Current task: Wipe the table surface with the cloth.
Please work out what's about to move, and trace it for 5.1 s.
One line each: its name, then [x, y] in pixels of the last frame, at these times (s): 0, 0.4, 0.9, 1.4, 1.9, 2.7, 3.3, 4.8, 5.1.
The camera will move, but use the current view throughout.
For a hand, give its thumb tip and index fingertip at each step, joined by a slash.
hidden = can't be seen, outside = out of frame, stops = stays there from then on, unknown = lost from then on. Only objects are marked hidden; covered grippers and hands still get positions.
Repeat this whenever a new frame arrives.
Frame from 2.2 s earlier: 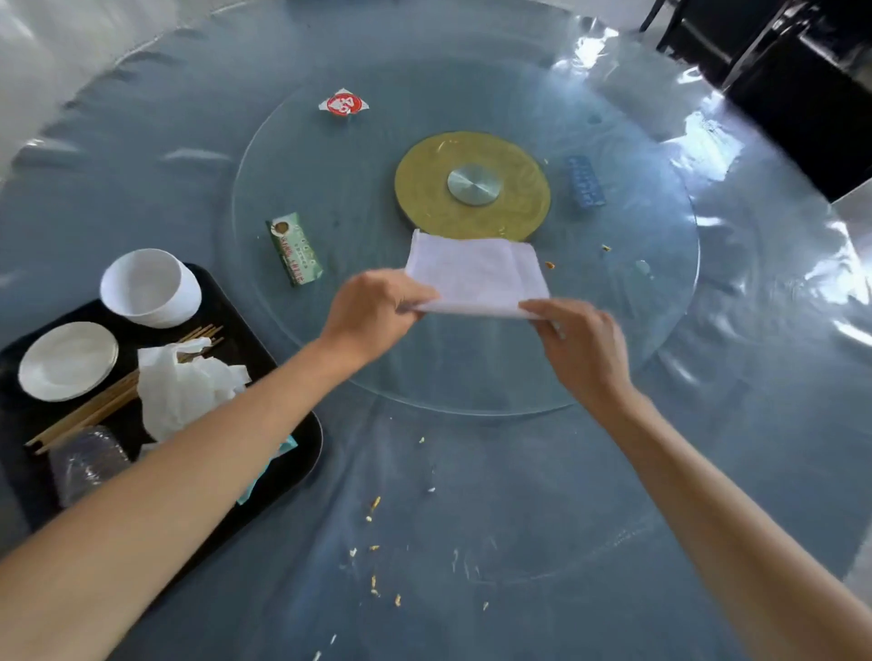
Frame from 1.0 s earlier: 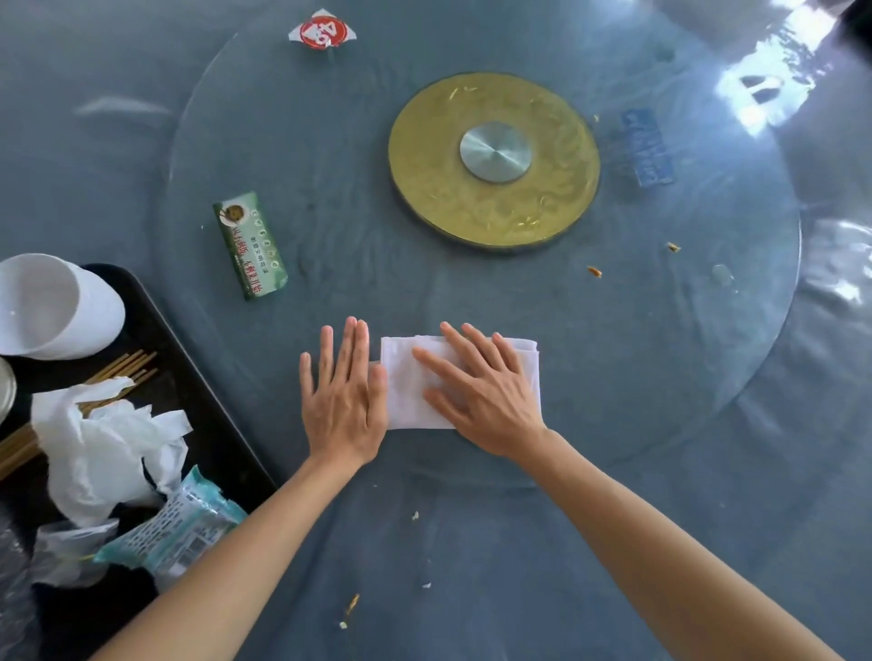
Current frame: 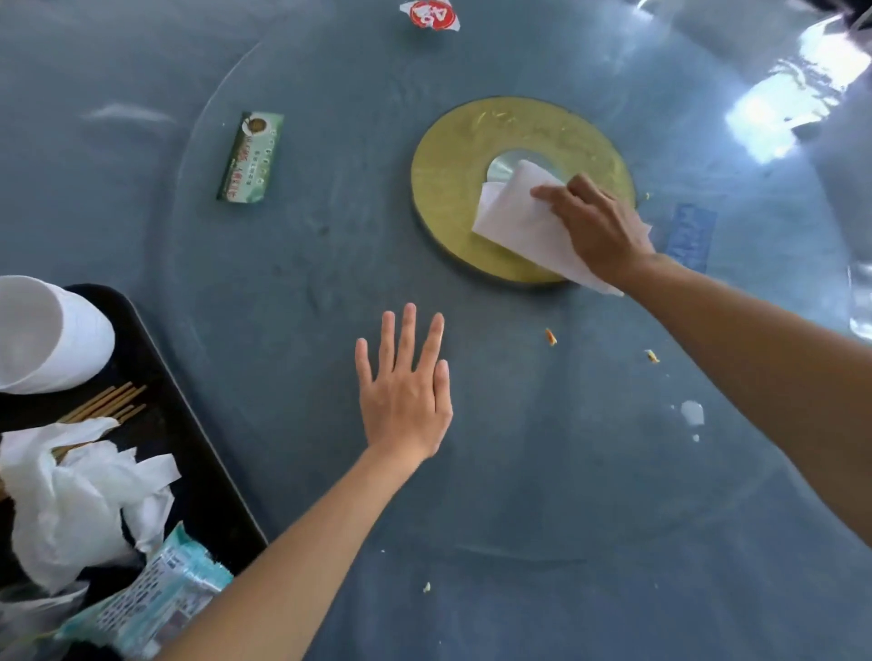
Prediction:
white cloth: [545, 229] [472, 383] [538, 275] [538, 293] [489, 376] [380, 476] [561, 237] [429, 432] [522, 233]
left hand: [436, 359]/[432, 317] [391, 337]/[400, 298] [425, 358]/[421, 320] [399, 339]/[401, 299] [392, 327]/[393, 285] [383, 314]/[397, 290] [373, 295]/[379, 257] [364, 285]/[376, 253] [394, 302]/[391, 263]
right hand: [564, 208]/[544, 188] [478, 397]/[461, 385] [540, 286]/[521, 266] [547, 309]/[529, 289] [526, 388]/[487, 374] [443, 547]/[359, 506] [561, 237]/[549, 223] [462, 452]/[435, 450] [514, 235]/[504, 228]

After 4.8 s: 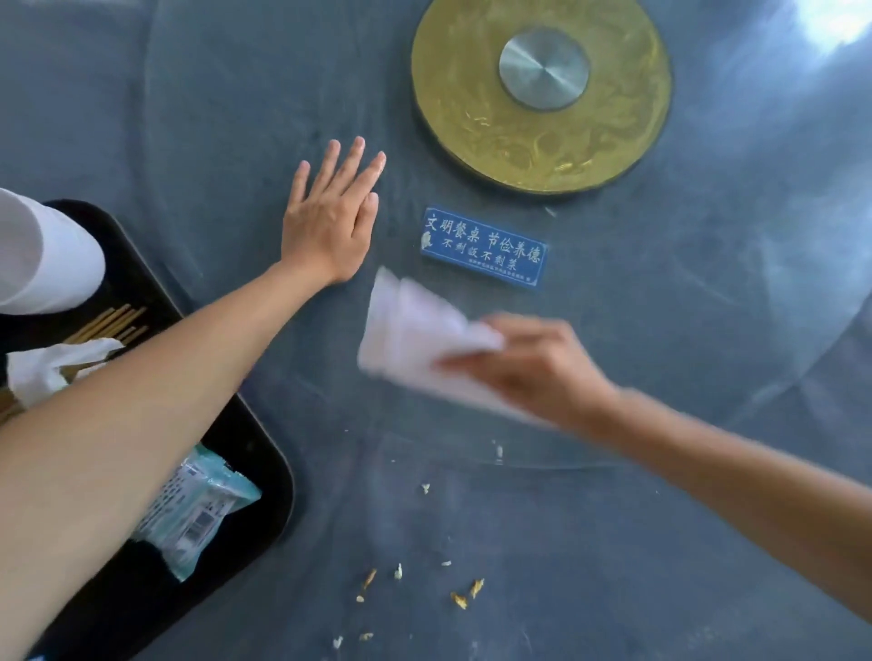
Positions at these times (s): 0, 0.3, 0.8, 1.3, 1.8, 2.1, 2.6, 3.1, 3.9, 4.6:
white cloth: [436, 348] [539, 128] [393, 398] [486, 142] [437, 243] [503, 132] [402, 285] [414, 359] [452, 307] [638, 140]
left hand: [363, 196]/[374, 159] [396, 214]/[391, 170] [349, 172]/[355, 135] [387, 205]/[379, 163] [365, 185]/[354, 146] [396, 212]/[398, 173] [365, 194]/[365, 150] [381, 222]/[387, 179] [394, 219]/[398, 182] [420, 262]/[427, 220]
right hand: [471, 369]/[442, 365] [530, 130]/[519, 123] [441, 401]/[389, 405] [497, 179]/[461, 151] [511, 265]/[449, 262] [518, 162]/[486, 147] [465, 324]/[410, 308] [469, 384]/[408, 385] [494, 345]/[435, 330] [635, 182]/[606, 151]

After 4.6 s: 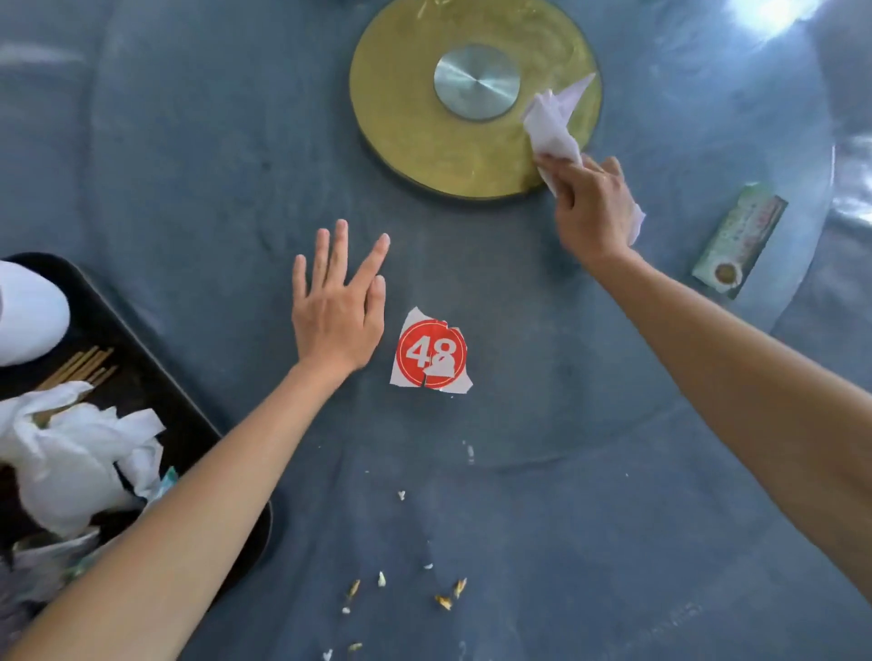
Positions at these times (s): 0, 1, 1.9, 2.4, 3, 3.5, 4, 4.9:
white cloth: [565, 143] [340, 476] [465, 620] [579, 587] [517, 516] [452, 610] [461, 616] outside
left hand: [373, 279]/[377, 238] [283, 489]/[299, 482] [440, 604]/[447, 542] [474, 546]/[480, 497] [392, 525]/[400, 480] [364, 568]/[373, 528] [415, 589]/[419, 556] outside
right hand: [568, 182]/[539, 155] [412, 499]/[372, 468] [468, 616]/[465, 568] [577, 569]/[625, 512] [477, 515]/[504, 468] [456, 642]/[415, 613] [474, 597]/[501, 601] outside

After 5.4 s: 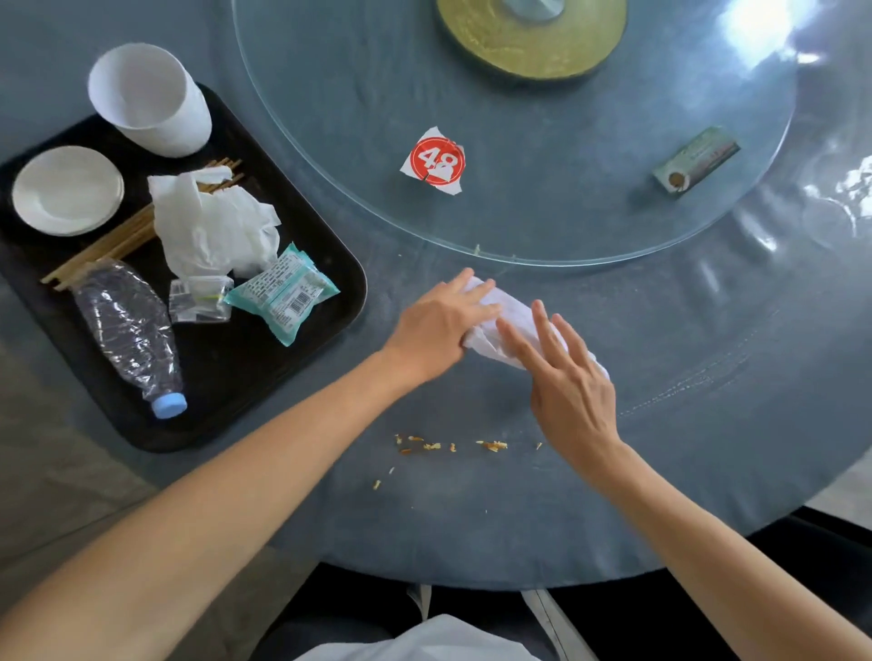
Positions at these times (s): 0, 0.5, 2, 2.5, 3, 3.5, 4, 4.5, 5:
white cloth: [520, 334] [562, 329] [463, 287] [467, 291] [474, 330] [524, 383] [793, 281] [708, 330] [463, 400]
left hand: [450, 324]/[498, 296] [435, 334]/[449, 309] [407, 298]/[430, 253] [405, 316]/[417, 264] [406, 354]/[435, 310] [460, 378]/[508, 341] [753, 272]/[799, 253] [664, 318]/[697, 303] [401, 407]/[433, 374]
right hand: [558, 380]/[511, 325] [557, 358]/[533, 312] [487, 310]/[447, 275] [472, 315]/[443, 276] [503, 361]/[458, 311] [546, 421]/[516, 357] [815, 315]/[793, 272] [694, 354]/[704, 318] [444, 440]/[441, 393]

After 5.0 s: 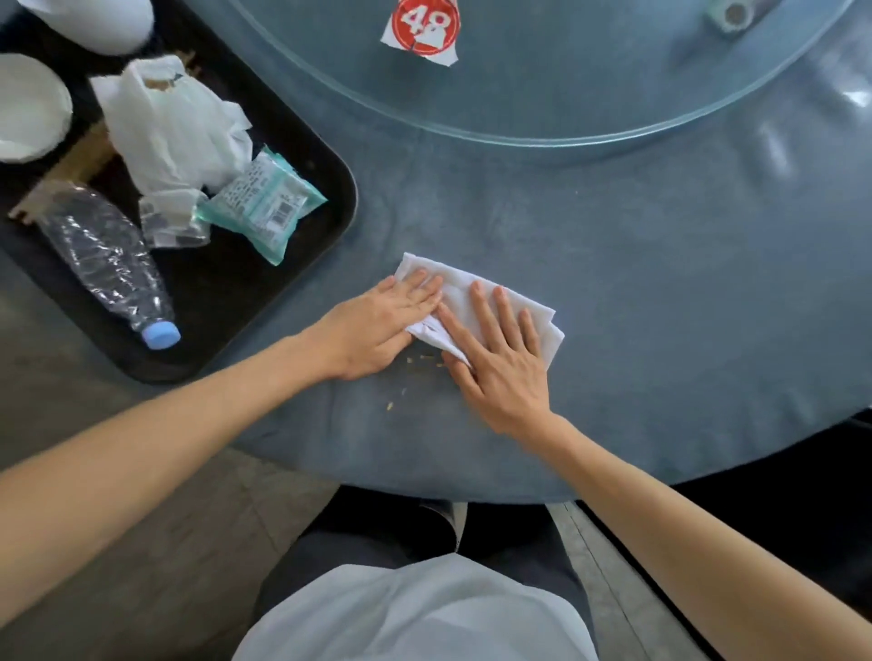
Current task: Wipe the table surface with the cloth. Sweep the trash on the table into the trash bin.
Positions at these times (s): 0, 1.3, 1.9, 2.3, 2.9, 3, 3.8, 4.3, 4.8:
white cloth: [474, 313] [491, 284] [491, 284] [491, 284] [491, 284] [491, 284] [466, 281] [442, 347] [398, 491]
round black trash bin with metal rim: hidden [408, 523] [408, 523] [408, 525] [398, 569] [397, 580] [415, 524] [408, 506] [399, 516]
left hand: [404, 323]/[436, 284] [326, 503]/[286, 452] [374, 590]/[336, 588] [395, 571]/[393, 559] [374, 637]/[371, 625] [371, 651]/[370, 646] [386, 591]/[374, 583] [375, 569]/[365, 573] [368, 576]/[357, 574]
right hand: [455, 356]/[448, 306] [384, 536]/[346, 502] [403, 531]/[392, 501] [420, 509]/[398, 496] [427, 555]/[397, 527] [432, 561]/[395, 531] [447, 292]/[429, 264] [419, 368]/[406, 329] [379, 525]/[365, 474]

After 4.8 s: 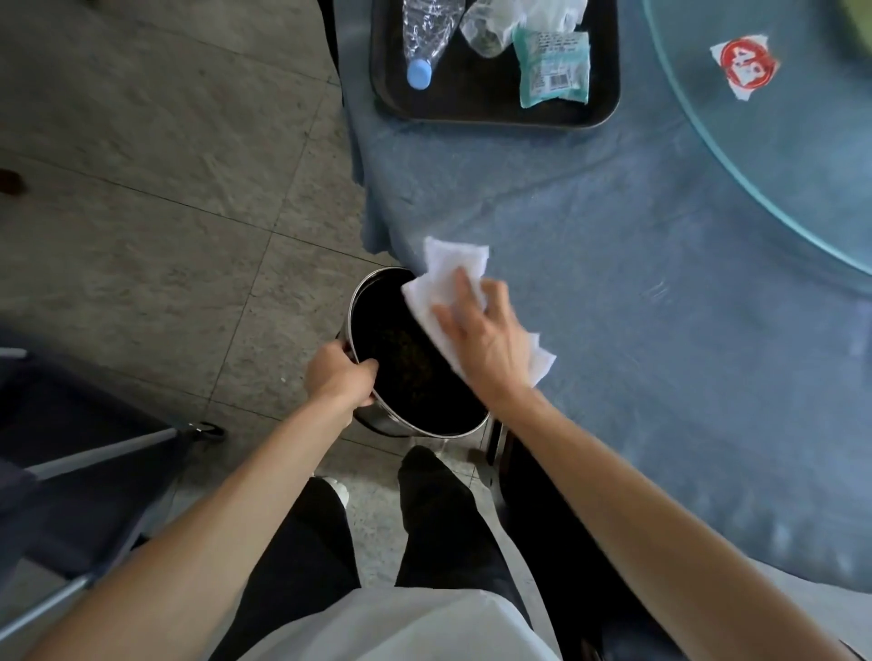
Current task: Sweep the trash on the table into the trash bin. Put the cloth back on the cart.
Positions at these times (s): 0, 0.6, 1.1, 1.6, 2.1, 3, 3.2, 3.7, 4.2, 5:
white cloth: [466, 311] [464, 338] [498, 297] [445, 377] [504, 274] [354, 373] [365, 379] [364, 385] [266, 365] outside
round black trash bin with metal rim: [413, 357] [412, 366] [424, 364] [406, 380] [394, 372] [330, 395] [338, 392] [338, 396] [245, 428] [245, 428]
left hand: [368, 363]/[365, 353] [376, 376]/[371, 366] [376, 377]/[370, 365] [370, 392]/[369, 385] [342, 390]/[340, 384] [304, 413]/[301, 410] [313, 409]/[316, 404] [314, 415]/[318, 408] [259, 357]/[261, 361] outside
right hand: [439, 315]/[459, 277] [436, 346]/[429, 307] [481, 306]/[468, 260] [441, 389]/[411, 344] [497, 254]/[490, 245] [349, 363]/[346, 347] [360, 371]/[359, 360] [360, 377]/[357, 370] [267, 354]/[253, 336] outside

